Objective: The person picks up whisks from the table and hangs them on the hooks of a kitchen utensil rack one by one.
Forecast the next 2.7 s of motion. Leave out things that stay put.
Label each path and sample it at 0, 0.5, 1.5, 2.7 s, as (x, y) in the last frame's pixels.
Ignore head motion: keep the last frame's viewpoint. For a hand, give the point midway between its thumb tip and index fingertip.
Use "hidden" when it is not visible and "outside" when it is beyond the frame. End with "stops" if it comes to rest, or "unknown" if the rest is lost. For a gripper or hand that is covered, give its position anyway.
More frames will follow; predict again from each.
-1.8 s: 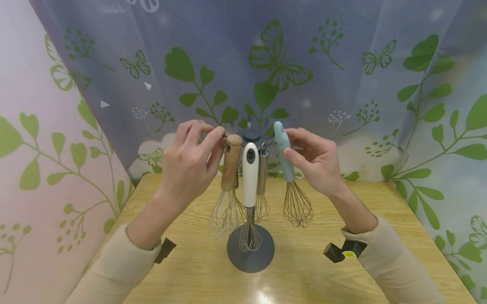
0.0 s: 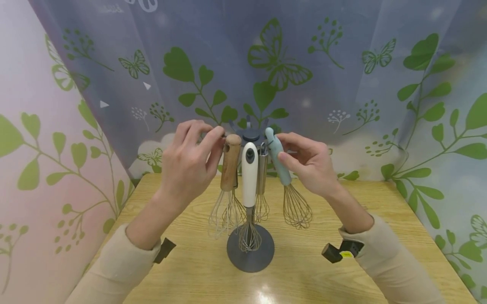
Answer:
light blue handled whisk: (285, 178) (280, 178) (273, 177) hidden

